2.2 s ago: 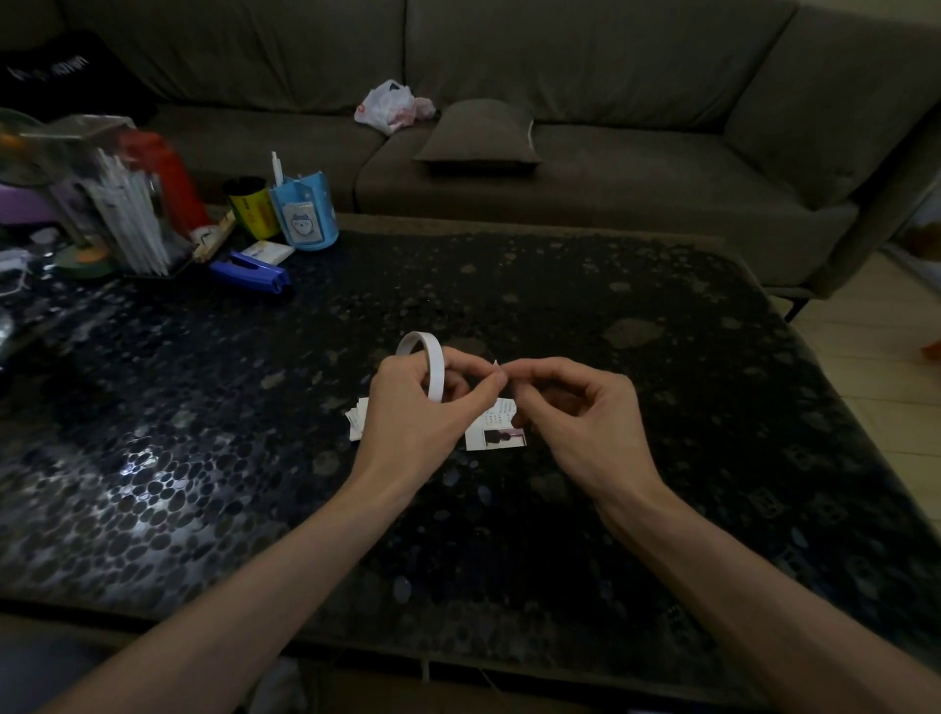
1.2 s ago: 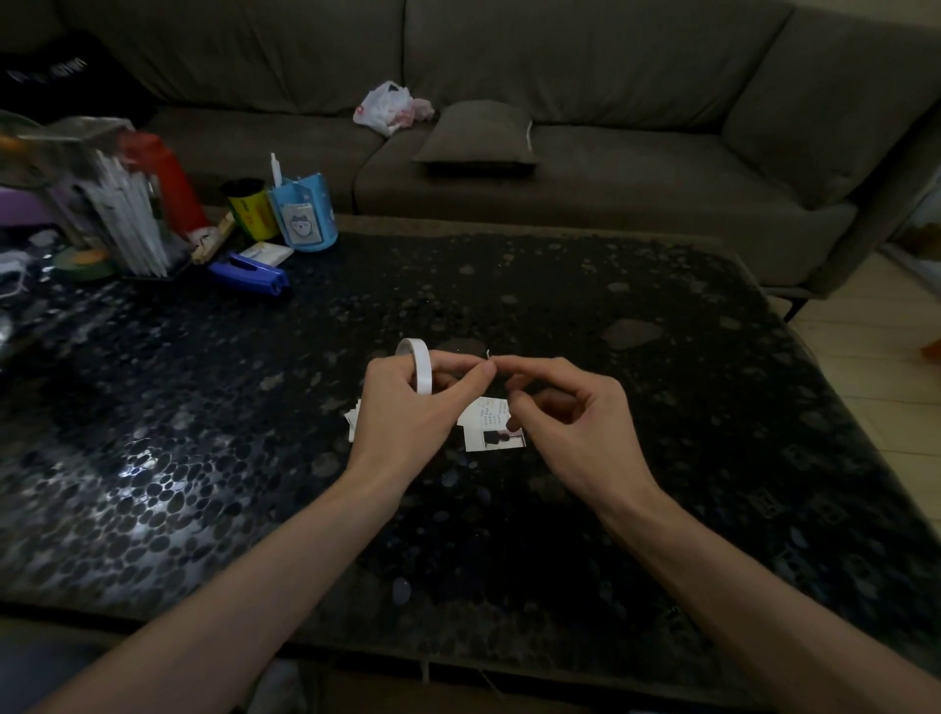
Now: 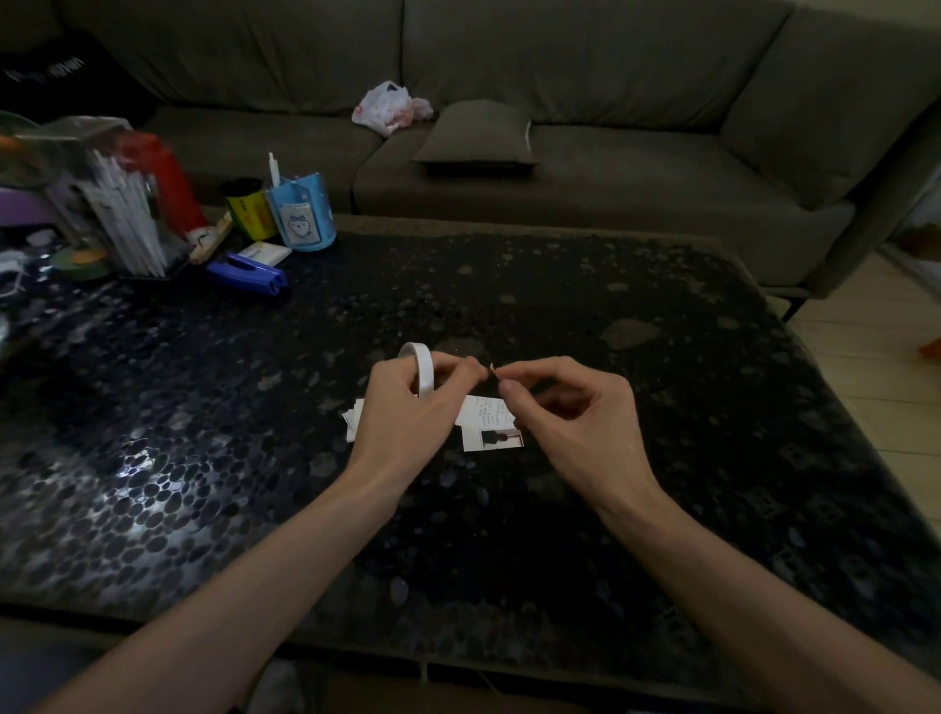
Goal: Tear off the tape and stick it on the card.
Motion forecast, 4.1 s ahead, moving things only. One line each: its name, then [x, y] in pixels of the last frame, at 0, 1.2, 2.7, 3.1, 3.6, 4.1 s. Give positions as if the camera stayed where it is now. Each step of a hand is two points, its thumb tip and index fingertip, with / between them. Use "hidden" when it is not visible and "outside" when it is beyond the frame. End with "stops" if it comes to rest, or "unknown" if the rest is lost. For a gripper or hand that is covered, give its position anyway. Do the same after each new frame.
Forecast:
left hand: [472, 361]/[486, 374] [487, 378]/[490, 374] [472, 359]/[491, 374] [480, 364]/[496, 392] [491, 375]/[496, 376] [483, 373]/[488, 371]

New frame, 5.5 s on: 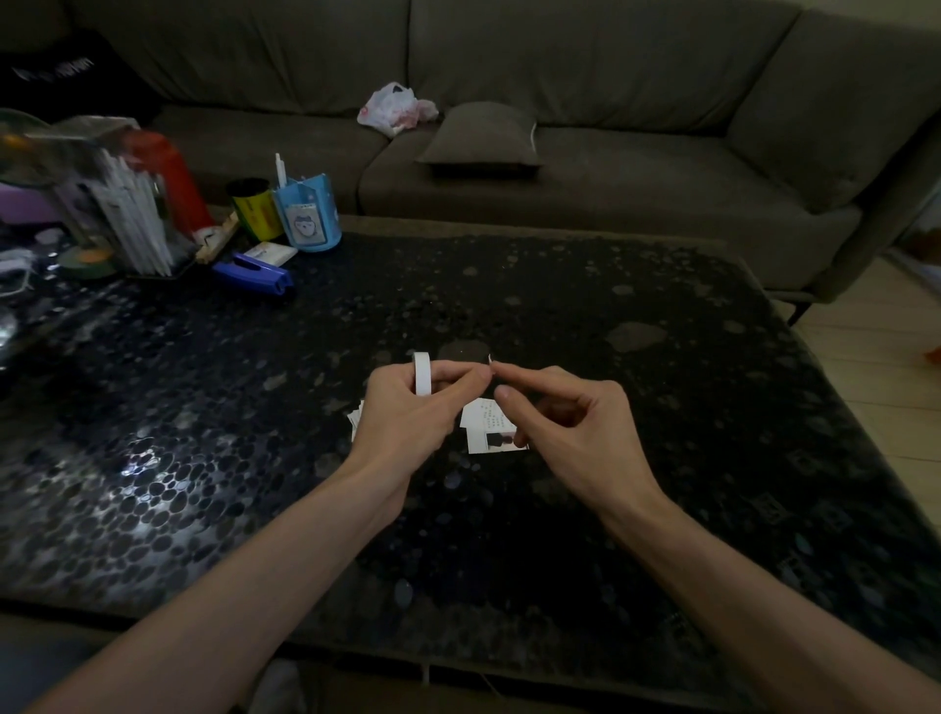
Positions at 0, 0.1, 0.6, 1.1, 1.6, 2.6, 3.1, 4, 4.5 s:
small piece of tape: [490, 361] [489, 361] [489, 357] [490, 356] [490, 357] [493, 357] [488, 365] [516, 344] [586, 384]
left hand: [480, 371]/[492, 371] [481, 372]/[490, 371] [481, 369]/[490, 366] [481, 368]/[491, 365] [479, 369]/[488, 366] [486, 367]/[493, 362] [482, 372]/[487, 371] [486, 397]/[490, 399] [477, 379]/[490, 389]
right hand: [503, 396]/[492, 360] [502, 397]/[491, 360] [502, 395]/[492, 358] [502, 396]/[491, 358] [501, 395]/[491, 359] [505, 392]/[495, 356] [504, 396]/[490, 363] [514, 384]/[519, 349] [599, 408]/[598, 370]

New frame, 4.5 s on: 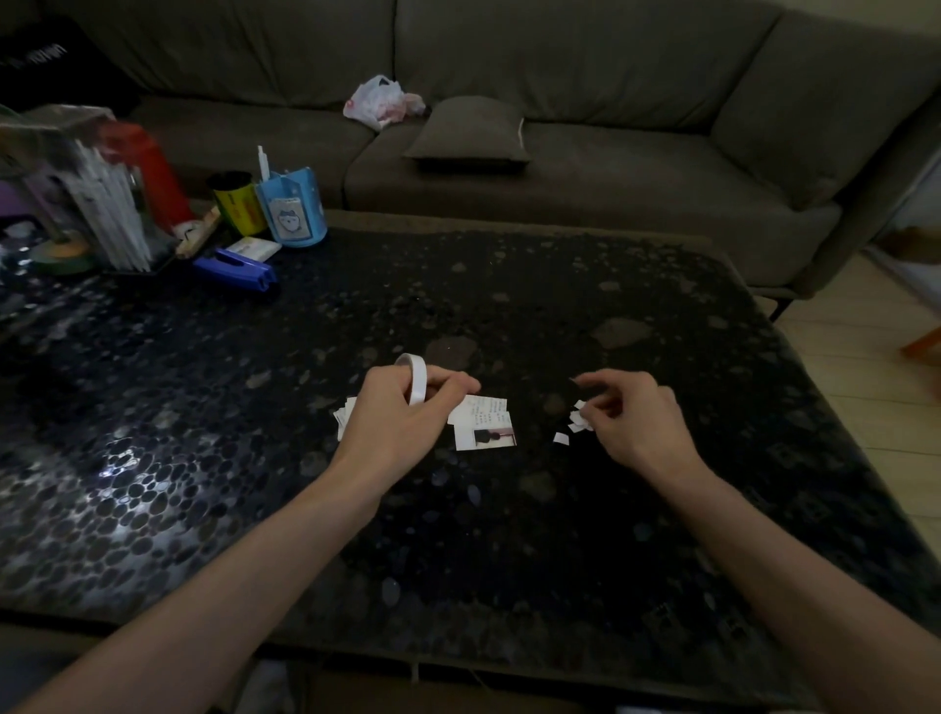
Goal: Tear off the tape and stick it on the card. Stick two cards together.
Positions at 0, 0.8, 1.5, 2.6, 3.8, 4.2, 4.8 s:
white tape roll: [412, 378] [387, 378] [354, 384] [383, 426] [393, 419] stops
card with dark picture: [485, 436] [474, 438] [466, 438] [479, 458] [493, 489] stops
small piece of tape: [573, 380] [478, 371] [460, 368] [450, 393] [472, 430] [469, 431] [466, 426]
left hand: [464, 375]/[477, 385] [434, 370]/[452, 375] [401, 376]/[422, 383] [457, 446]/[442, 439] [453, 445]/[453, 406] [458, 446]/[465, 424] [456, 429]/[458, 426]
right hand: [587, 404]/[585, 366] [485, 427]/[488, 356] [476, 431]/[465, 355] [474, 466]/[451, 390] [485, 451]/[471, 430] [491, 452]/[466, 436] [486, 451]/[463, 427]

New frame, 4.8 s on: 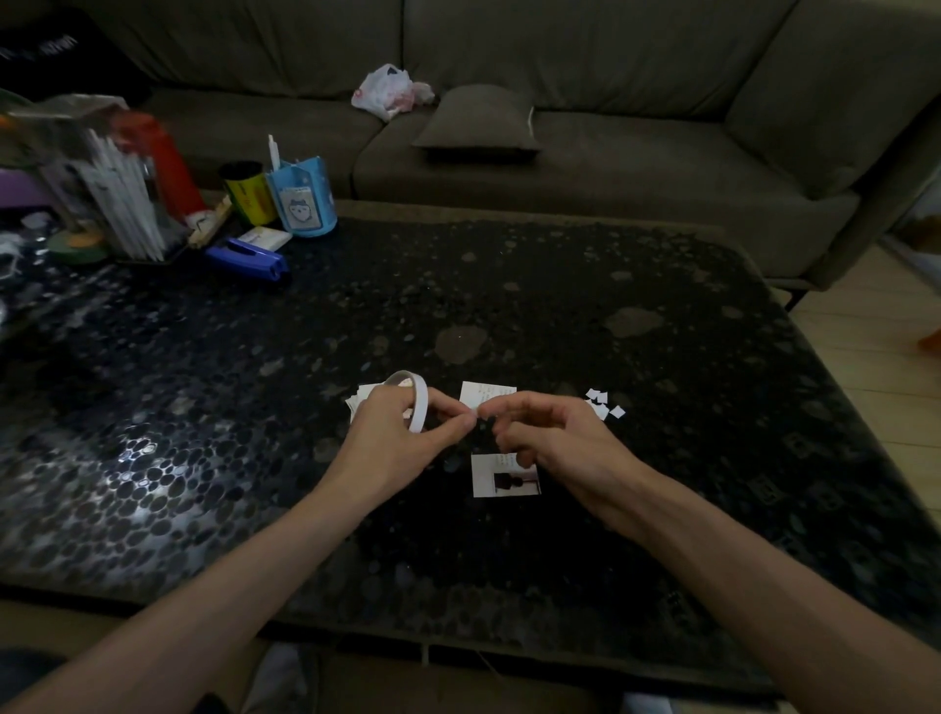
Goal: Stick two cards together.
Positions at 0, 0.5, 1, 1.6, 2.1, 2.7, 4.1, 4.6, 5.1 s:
white tape roll: [409, 402] [396, 388] [393, 389] [407, 398] [406, 403] [406, 434] [416, 451] stops
small piece of tape: [478, 412] [465, 402] [462, 395] [480, 405] [489, 403] [514, 427] [500, 467] stops
left hand: [468, 416]/[470, 412] [457, 403]/[455, 401] [455, 400]/[455, 398] [466, 404]/[469, 400] [453, 407]/[459, 398] [459, 471]/[452, 473] [489, 514]/[496, 447] stops
right hand: [498, 437]/[475, 413] [485, 437]/[467, 395] [474, 439]/[465, 379] [487, 404]/[482, 398] [503, 399]/[499, 401] [528, 422]/[516, 428] [504, 469]/[507, 475] [499, 465]/[506, 470] [501, 464]/[506, 465]

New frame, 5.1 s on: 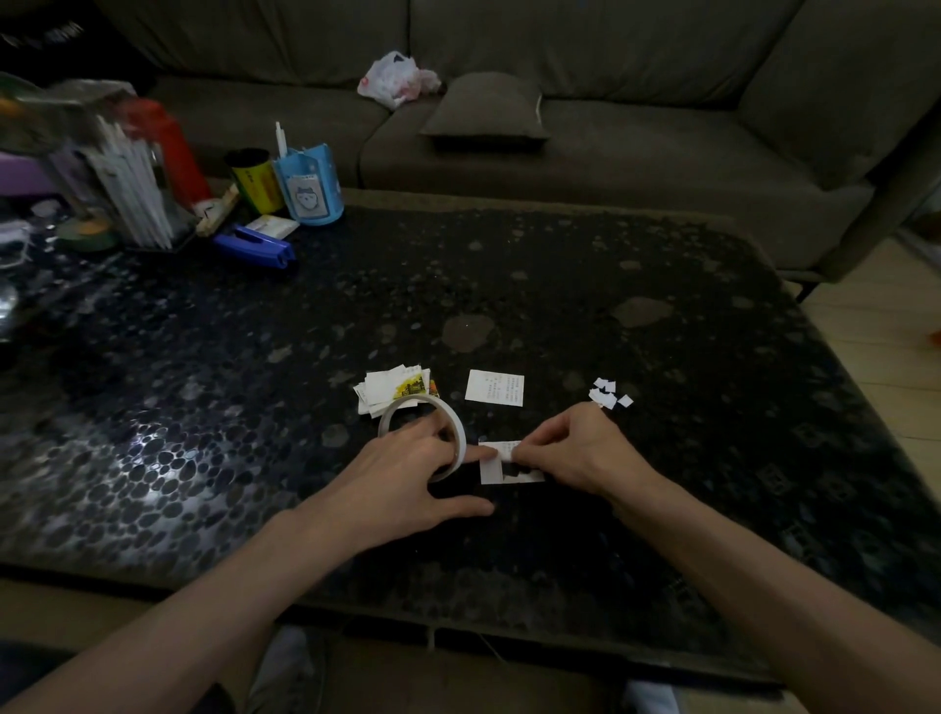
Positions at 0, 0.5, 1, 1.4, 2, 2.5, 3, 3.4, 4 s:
left hand: [492, 500]/[500, 435] [492, 501]/[501, 435] [493, 502]/[500, 435] [492, 501]/[511, 447] [496, 496]/[517, 449] [495, 492]/[518, 444] [493, 495]/[509, 447] [480, 487]/[499, 454] [481, 481]/[501, 453]
right hand: [508, 452]/[513, 453] [514, 441]/[514, 445] [508, 454]/[513, 458] [509, 452]/[514, 456] [508, 450]/[514, 453] [521, 439]/[532, 439] [519, 449]/[537, 440] [519, 451]/[537, 441] [519, 419]/[534, 418]

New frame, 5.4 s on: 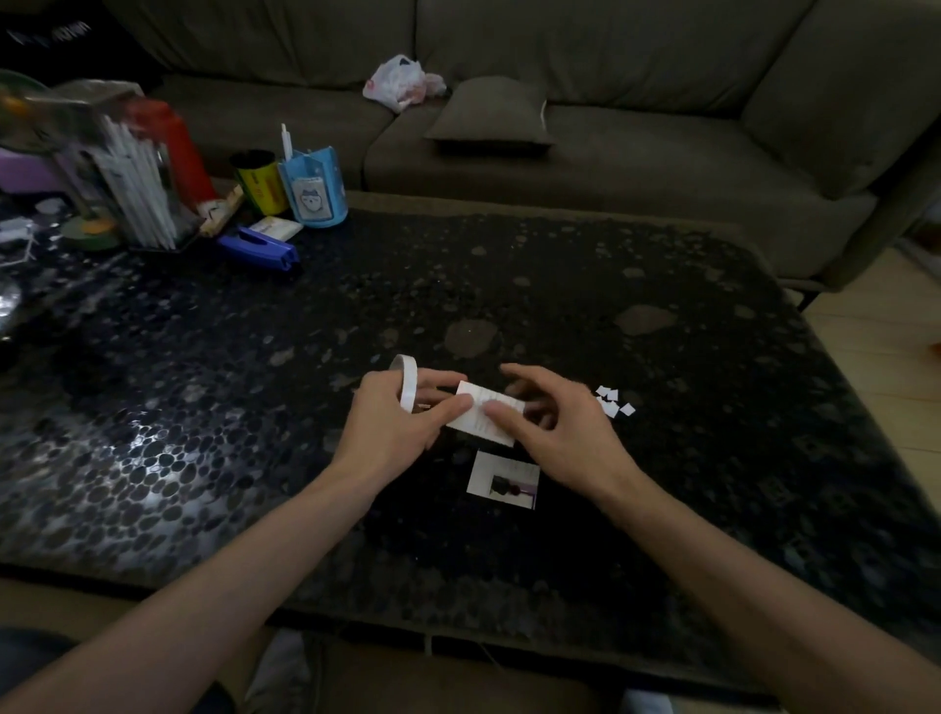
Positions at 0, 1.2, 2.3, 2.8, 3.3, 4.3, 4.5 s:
white tape roll: [404, 383] [407, 435] [405, 432] [406, 432] [411, 434] [423, 436] [424, 436]
white card with printed text: [485, 414] [503, 478] stops
left hand: [463, 399]/[460, 377] [457, 474]/[467, 456] [464, 492]/[457, 466] [464, 492]/[457, 466] [464, 489]/[474, 459] [477, 479]/[484, 466] [480, 481]/[483, 466]
right hand: [492, 407]/[492, 385] [514, 459]/[519, 451] [518, 454]/[519, 447] [514, 457]/[520, 451] [514, 460]/[519, 453] [511, 464]/[518, 452] [506, 465]/[521, 450]

